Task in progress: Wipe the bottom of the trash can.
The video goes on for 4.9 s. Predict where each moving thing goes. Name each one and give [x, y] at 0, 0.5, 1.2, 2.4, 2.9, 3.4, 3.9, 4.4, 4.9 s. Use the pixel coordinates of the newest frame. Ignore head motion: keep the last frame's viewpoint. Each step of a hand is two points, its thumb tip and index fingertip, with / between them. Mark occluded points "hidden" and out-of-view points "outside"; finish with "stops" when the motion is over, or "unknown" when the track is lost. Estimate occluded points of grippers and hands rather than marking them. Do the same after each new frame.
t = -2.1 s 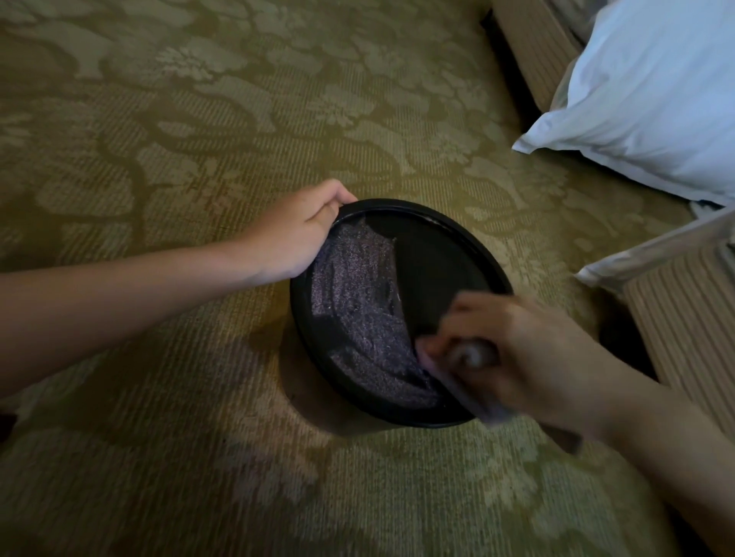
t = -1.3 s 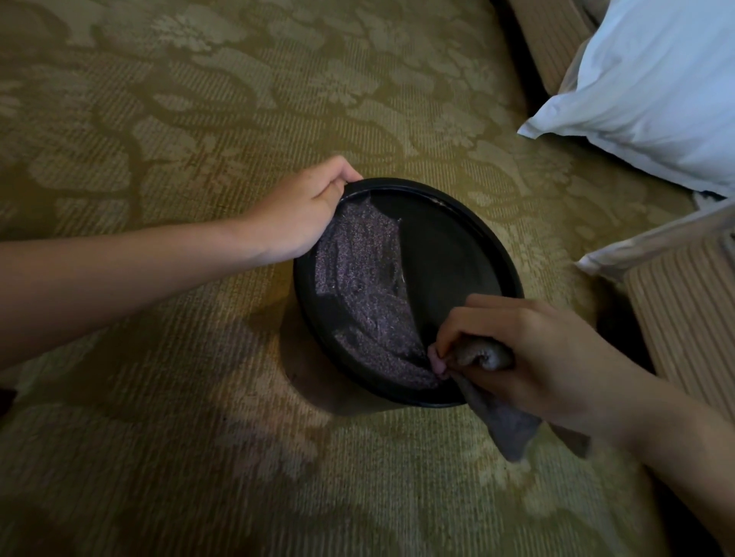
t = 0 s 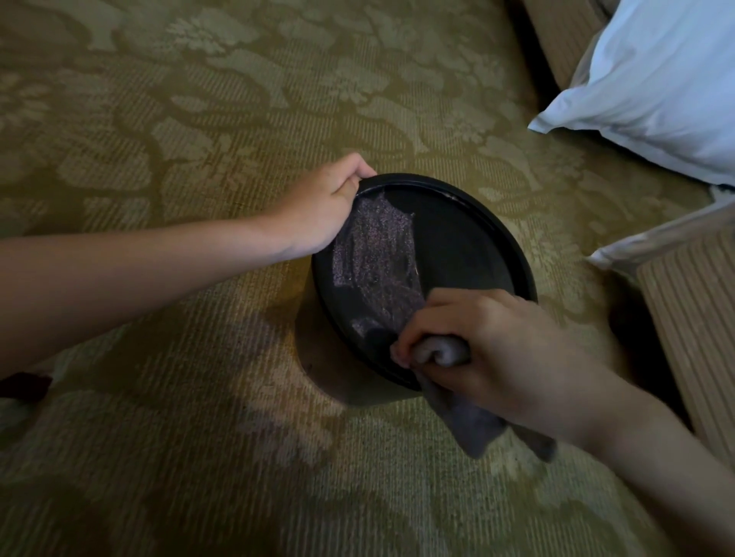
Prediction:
stained gray cleaning cloth: [455, 385] [472, 404] [457, 363] [454, 304] [506, 306] [564, 308] [537, 308] [535, 326] [527, 334]
right hand: [405, 361]/[388, 350] [413, 367]/[401, 346] [422, 354]/[411, 341] [465, 311]/[456, 281] unknown

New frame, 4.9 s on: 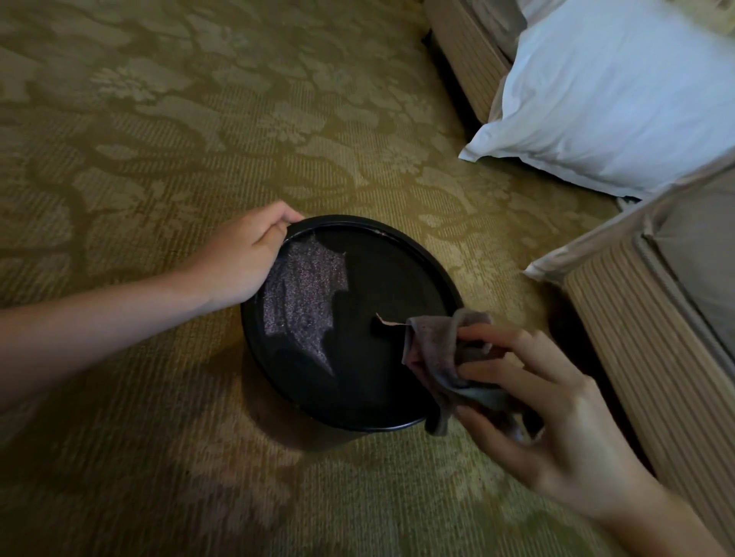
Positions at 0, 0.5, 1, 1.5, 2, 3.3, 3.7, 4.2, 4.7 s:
stained gray cleaning cloth: [454, 362] [454, 367] [515, 369] [457, 352] [475, 347] [554, 376] [422, 345] [385, 356] [384, 382]
right hand: [469, 400]/[461, 376] [450, 370]/[455, 326] [542, 324]/[512, 295] [441, 371]/[472, 299] [495, 353]/[490, 304] [599, 317]/[542, 311] [422, 350]/[424, 297] [382, 373]/[362, 338] [377, 393]/[369, 382]

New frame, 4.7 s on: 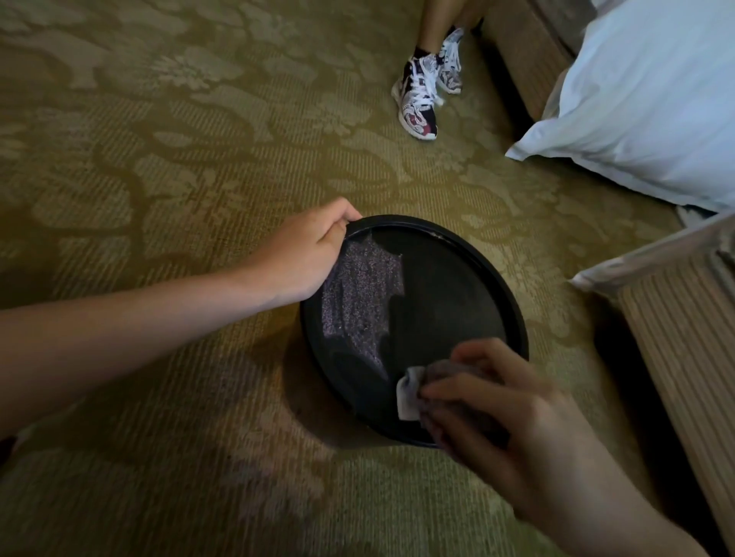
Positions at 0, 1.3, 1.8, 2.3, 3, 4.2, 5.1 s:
stained gray cleaning cloth: [446, 396] [400, 318] [399, 382] [380, 336] [367, 355] [357, 271] [407, 240]
left hand: [348, 214]/[370, 230] [348, 215]/[365, 232] [345, 216]/[361, 233] [345, 214]/[360, 232] [343, 217]/[361, 232] [342, 221]/[353, 238] [346, 217]/[364, 235]
right hand: [439, 407]/[428, 395] [387, 315]/[382, 306] [381, 390]/[375, 383] [365, 345]/[358, 335] [346, 363]/[334, 353] [345, 268]/[339, 259] [406, 232]/[405, 225]

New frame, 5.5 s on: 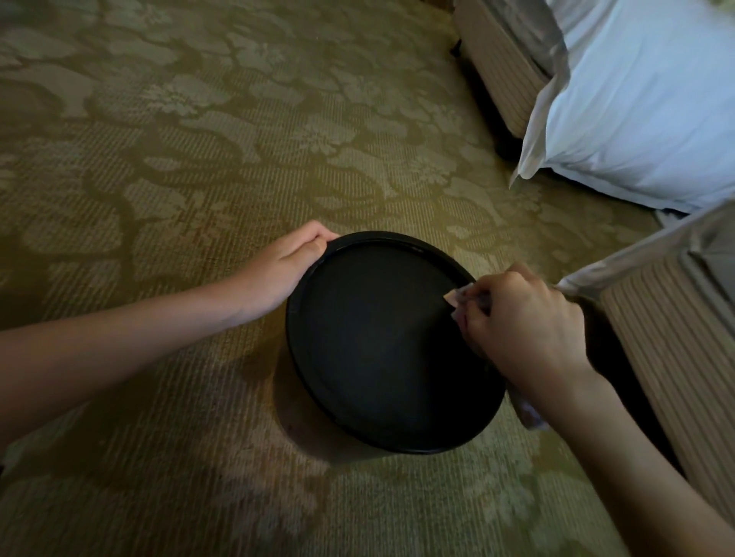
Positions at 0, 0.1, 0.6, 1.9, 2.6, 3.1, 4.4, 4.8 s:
stained gray cleaning cloth: [473, 308] [472, 305] [499, 312] [466, 307] [349, 319] [439, 282] [338, 314] [468, 354]
left hand: [328, 233]/[350, 249] [327, 232]/[350, 249] [328, 231]/[349, 248] [323, 229]/[348, 247] [315, 219]/[339, 242] [292, 256]/[324, 259] [294, 276]/[326, 260] [294, 272]/[316, 258]
right hand: [466, 287]/[472, 285] [465, 287]/[471, 288] [422, 245]/[423, 250] [369, 246]/[376, 252] [325, 324]/[314, 296] [424, 261]/[421, 252] [307, 304]/[324, 270] [412, 306]/[418, 279]

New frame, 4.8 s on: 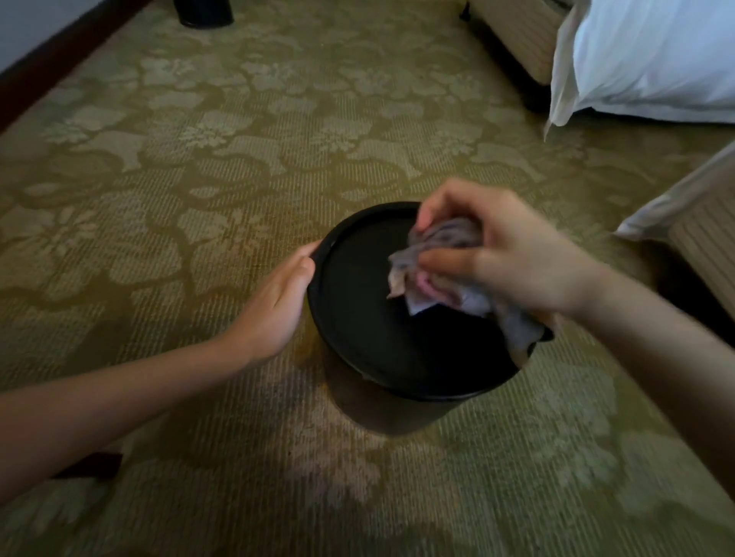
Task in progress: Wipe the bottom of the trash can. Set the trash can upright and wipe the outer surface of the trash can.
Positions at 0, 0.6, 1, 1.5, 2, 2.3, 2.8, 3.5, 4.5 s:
black trash can with chrome rim: [423, 315] [417, 310] [417, 310] [423, 313] [427, 317] [440, 318] [431, 313] [404, 281] [479, 347]
stained gray cleaning cloth: [454, 281] [542, 266] [512, 238] [461, 260] hidden [706, 393] [639, 469] [651, 487] [651, 487]
left hand: [310, 253]/[332, 239] [314, 257]/[334, 238] [315, 262]/[341, 245] [318, 261]/[342, 245] [316, 260]/[342, 242] [413, 278]/[403, 270] [534, 384]/[489, 371] [359, 235]/[334, 269] [382, 270]/[389, 300]
right hand: [419, 261]/[420, 234] [439, 267]/[434, 257] [460, 249]/[458, 242] [407, 264]/[409, 248] [481, 238]/[463, 227] [659, 343]/[627, 335] [560, 404]/[580, 392] [512, 288]/[492, 286] [634, 341]/[586, 351]

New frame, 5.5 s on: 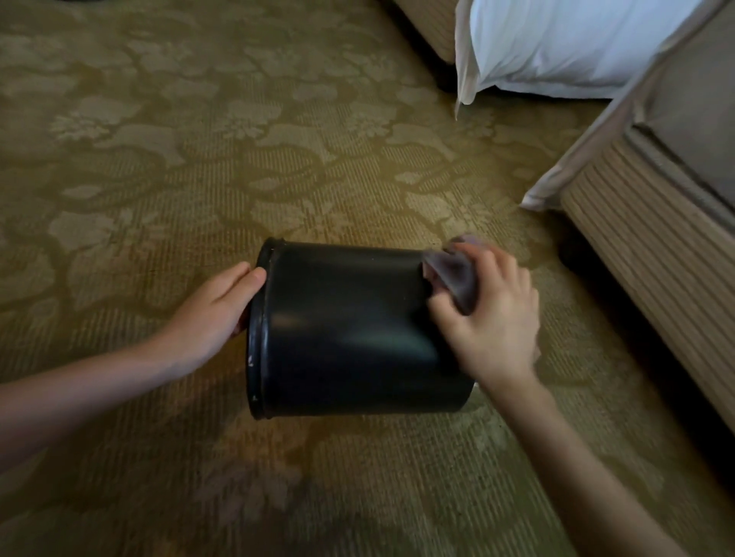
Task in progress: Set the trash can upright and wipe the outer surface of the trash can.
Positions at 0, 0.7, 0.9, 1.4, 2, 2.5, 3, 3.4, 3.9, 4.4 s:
black trash can with chrome rim: [373, 328] [372, 336] [371, 344] [372, 357] [380, 375] [384, 276] [373, 290] [379, 303] [379, 305] [380, 317]
stained gray cleaning cloth: [455, 276] [483, 325] [358, 311] [395, 323] [518, 358] [505, 278] [346, 266] [459, 235] [476, 232] [405, 247]
left hand: [268, 265]/[284, 273] [258, 281]/[262, 269] [256, 302]/[271, 286] [252, 348]/[256, 365] [252, 293]/[267, 328] [267, 255]/[270, 278] [291, 316]/[310, 327] [289, 356]/[312, 359] [288, 368]/[311, 377] [270, 265]/[300, 284]
right hand: [428, 283]/[446, 255] [409, 280]/[410, 259] [288, 303]/[282, 274] [311, 295]/[309, 276] [496, 309]/[474, 306] [506, 231]/[502, 231] [298, 283]/[300, 264] [433, 244]/[440, 228] [480, 231]/[486, 220] [385, 256]/[389, 243]

